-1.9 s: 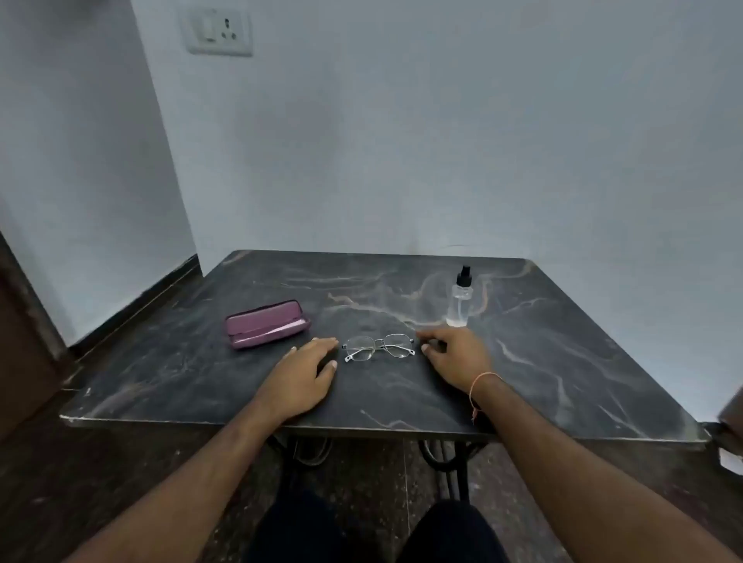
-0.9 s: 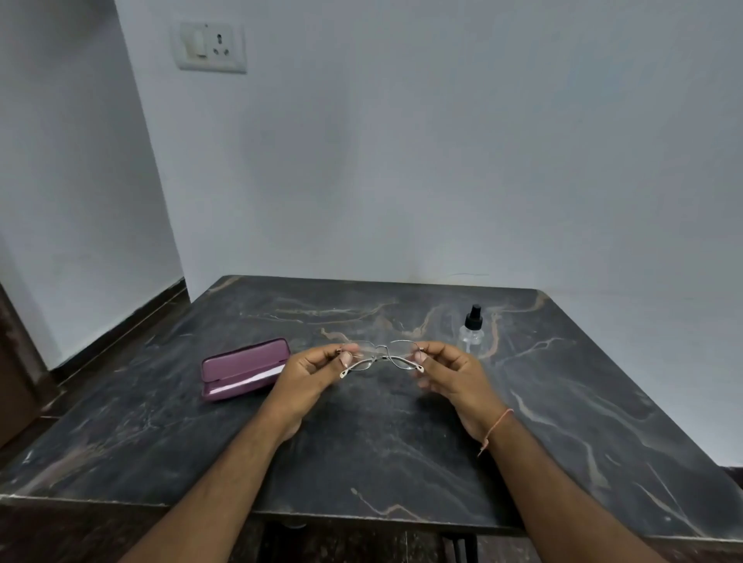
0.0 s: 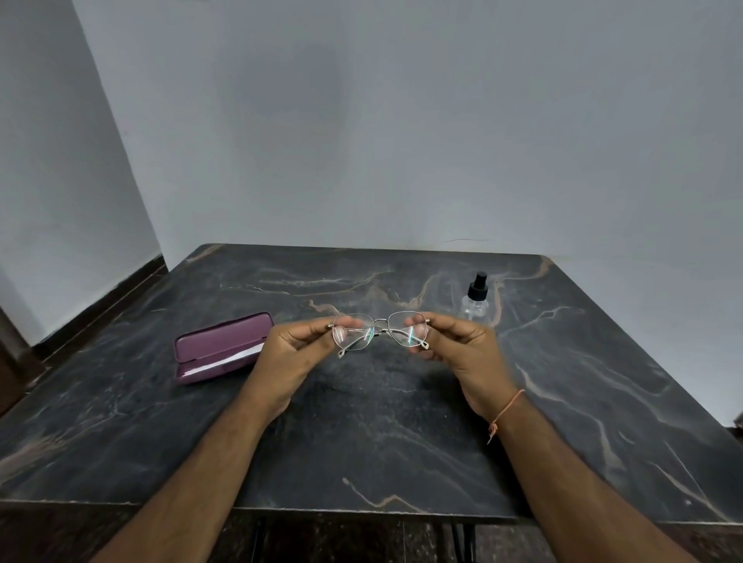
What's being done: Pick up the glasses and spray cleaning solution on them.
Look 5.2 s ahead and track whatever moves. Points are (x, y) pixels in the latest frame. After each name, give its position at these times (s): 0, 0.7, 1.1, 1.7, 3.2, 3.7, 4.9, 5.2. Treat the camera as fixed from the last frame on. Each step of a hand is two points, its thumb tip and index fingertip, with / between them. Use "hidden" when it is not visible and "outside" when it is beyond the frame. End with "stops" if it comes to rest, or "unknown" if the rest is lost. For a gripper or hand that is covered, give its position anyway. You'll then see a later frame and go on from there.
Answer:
thin metal-framed glasses: (381, 330) (377, 323) (375, 321) (378, 318) (363, 300) (368, 305) stops
clear spray bottle with black nozzle: (475, 303) (475, 303) (475, 303) (475, 303) (473, 308) (435, 325) (410, 344) (394, 352)
left hand: (342, 331)/(353, 319) (337, 326)/(345, 312) (333, 321)/(337, 308) (325, 320)/(340, 314) (320, 314)/(335, 329) (325, 316)/(339, 328) stops
right hand: (421, 331)/(416, 317) (425, 322)/(423, 304) (425, 322)/(424, 301) (430, 317)/(429, 296) (454, 309)/(495, 267) (415, 327)/(430, 277) (392, 346)/(393, 298) (376, 353)/(374, 307)

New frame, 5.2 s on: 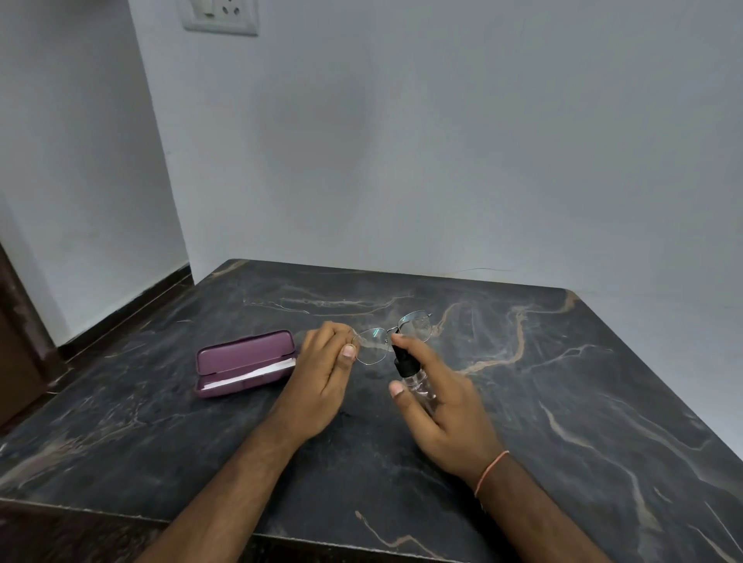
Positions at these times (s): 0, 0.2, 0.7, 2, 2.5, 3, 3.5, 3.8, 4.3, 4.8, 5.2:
thin metal-framed glasses: (391, 333) (393, 334) (395, 334) (392, 324) (379, 305) (399, 322) (378, 401) (371, 396) (373, 345) (371, 345) (366, 342)
clear spray bottle with black nozzle: (416, 382) (420, 380) (416, 382) (488, 358) stops
left hand: (350, 341)/(361, 354) (350, 342)/(363, 354) (353, 343)/(365, 352) (344, 334)/(363, 345) (342, 335)/(356, 345) (359, 343)/(384, 338) (339, 332)/(369, 368) (378, 378)/(380, 394) (339, 331)/(343, 332) (333, 338)/(338, 327) (330, 331)/(335, 332)
right hand: (396, 382)/(397, 334) (400, 379)/(403, 337) (398, 380)/(398, 337) (447, 348)/(513, 312) (399, 351)/(389, 362) (384, 338)/(372, 346) (394, 342)/(389, 350) (405, 332)/(403, 340) (438, 321)/(432, 325) (428, 324)/(429, 318) (460, 343)/(517, 319)

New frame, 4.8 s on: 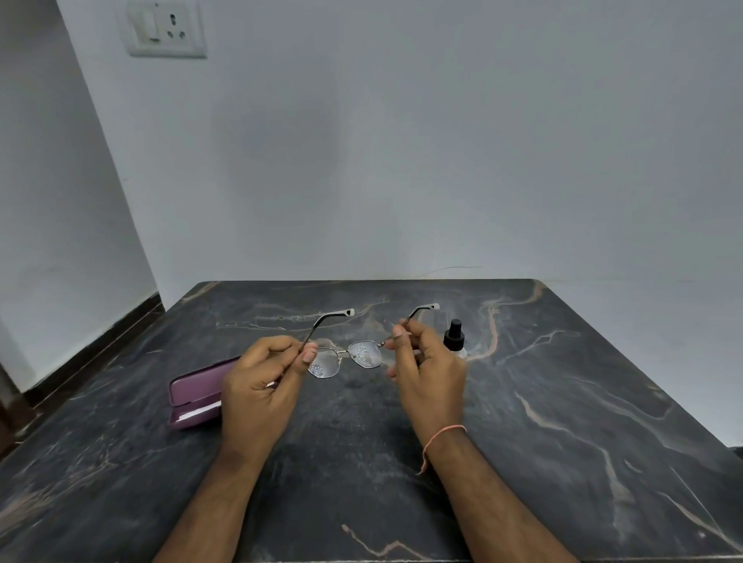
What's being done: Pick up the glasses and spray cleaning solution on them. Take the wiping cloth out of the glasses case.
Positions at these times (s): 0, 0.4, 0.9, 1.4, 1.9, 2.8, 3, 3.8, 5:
thin metal-framed glasses: (345, 355) (340, 353) (337, 352) (342, 357) (348, 361) (341, 353) (342, 353) (326, 349) (347, 368)
clear spray bottle with black nozzle: (454, 351) (454, 351) (412, 379) (407, 388) (364, 395) (392, 379) (396, 380) (442, 354) (468, 347)
left hand: (305, 353)/(310, 341) (303, 346)/(308, 346) (305, 344)/(309, 335) (311, 344)/(313, 341) (316, 350)/(317, 339) (307, 345)/(310, 334) (307, 347)/(310, 336) (295, 340)/(298, 333) (310, 353)/(314, 339)
right hand: (400, 328)/(400, 323) (432, 344)/(483, 315) (407, 351)/(428, 310) (409, 361)/(385, 321) (357, 389)/(348, 345) (378, 372)/(379, 336) (381, 372)/(382, 341) (424, 354)/(439, 324) (429, 341)/(399, 379)

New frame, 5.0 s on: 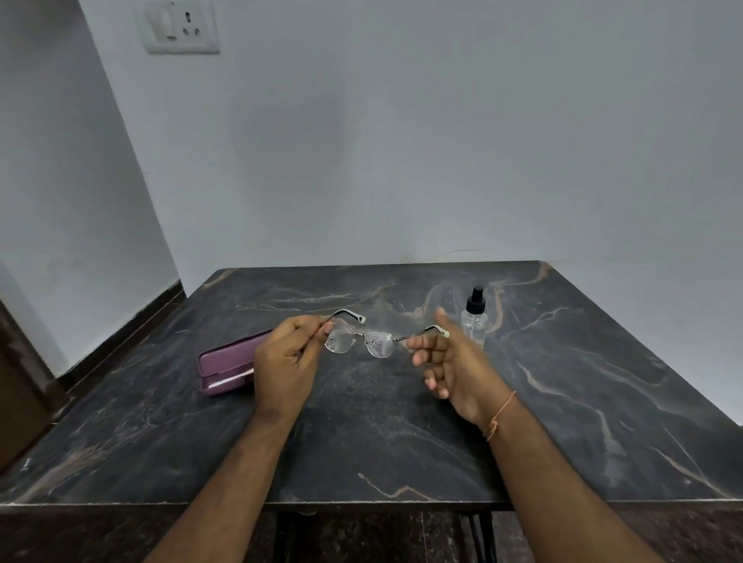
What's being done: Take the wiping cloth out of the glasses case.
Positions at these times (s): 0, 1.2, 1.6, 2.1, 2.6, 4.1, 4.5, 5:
thin metal-framed glasses: (360, 339) (376, 341) (378, 342) (358, 358) stops
white wiping cloth: (233, 377) (233, 377) (233, 377) (233, 377) (233, 377) (237, 363) (344, 338) (400, 351)
left hand: (325, 325)/(329, 313) (330, 359)/(345, 359) (331, 357)/(349, 354) (248, 368)/(258, 345) (230, 377)/(222, 357) (248, 391)/(217, 341) (248, 385)/(231, 352) (237, 370)/(228, 351)
right hand: (435, 313)/(408, 349) (427, 356)/(427, 366) (429, 355)/(431, 361) (424, 348)/(430, 332) (315, 349)/(311, 341) (268, 343)/(281, 353) (374, 328)/(375, 331) (417, 344)/(418, 343)

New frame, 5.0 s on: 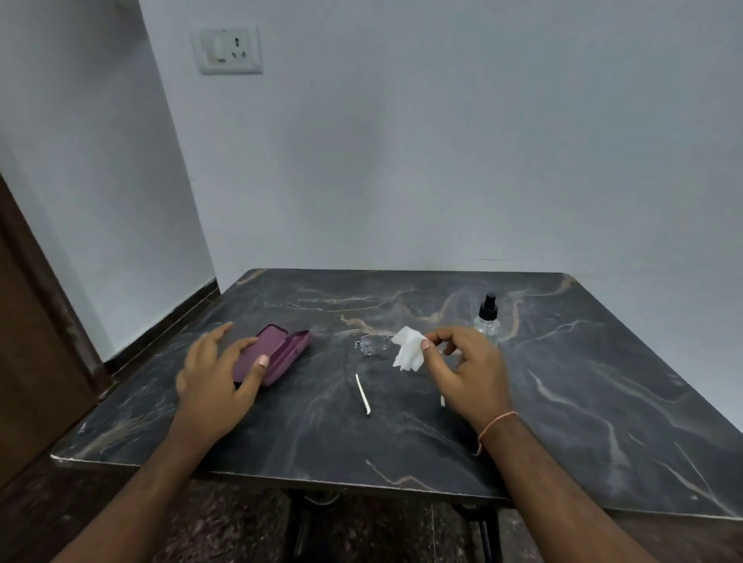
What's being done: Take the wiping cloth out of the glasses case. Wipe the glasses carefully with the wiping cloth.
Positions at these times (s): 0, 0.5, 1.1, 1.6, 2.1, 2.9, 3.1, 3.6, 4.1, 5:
white wiping cloth: (409, 348) (412, 348) (401, 351) (406, 348) (404, 351) (429, 337) (411, 351) (398, 340) (392, 353) (393, 351)
left hand: (262, 359)/(255, 342) (411, 351)/(405, 341) (397, 345)/(399, 335) (398, 345)/(400, 334) (397, 348)/(392, 320) (358, 353)/(361, 334) (357, 357)/(362, 348) (363, 360)/(366, 349) stops
right hand: (428, 345)/(429, 344) (424, 346)/(426, 345) (418, 349)/(418, 348) (409, 352)/(405, 344) (412, 348)/(408, 338) (439, 329)/(435, 323) (418, 342)/(413, 333) (397, 340)/(399, 338) (382, 353)/(383, 352) (389, 352)/(387, 349)

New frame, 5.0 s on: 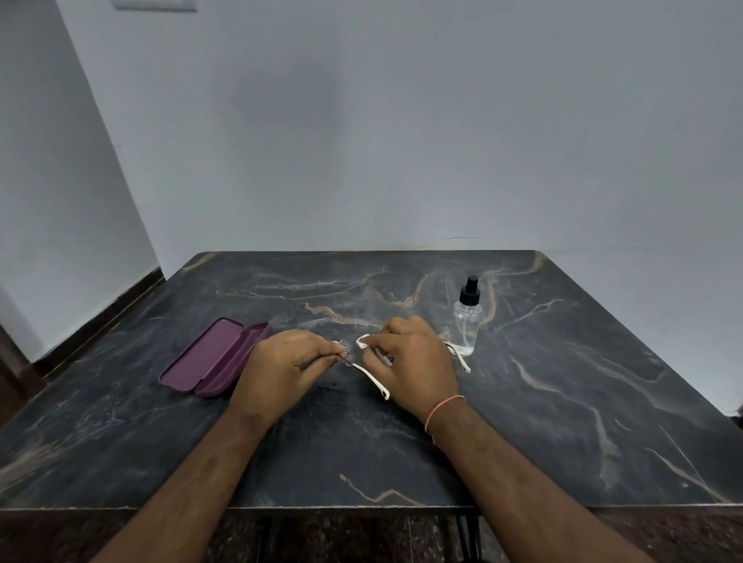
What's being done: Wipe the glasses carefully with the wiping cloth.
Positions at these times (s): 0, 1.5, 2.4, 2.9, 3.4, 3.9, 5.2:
thin metal-framed glasses: (367, 354) (368, 356) (367, 354) (368, 355) (371, 355) (371, 354) (375, 313)
white wiping cloth: (367, 345) (357, 348) (358, 355) (362, 352) (369, 349) (364, 345) (347, 336)
left hand: (335, 360)/(339, 346) (334, 361)/(341, 347) (334, 354)/(339, 345) (339, 356)/(344, 349) (340, 356)/(345, 346) (339, 355)/(344, 347) (325, 328)/(331, 311)
right hand: (363, 345)/(360, 341) (351, 352)/(346, 346) (362, 358)/(359, 363) (359, 355)/(354, 354) (363, 343)/(363, 345) (363, 343)/(359, 340) (360, 328)/(347, 319)

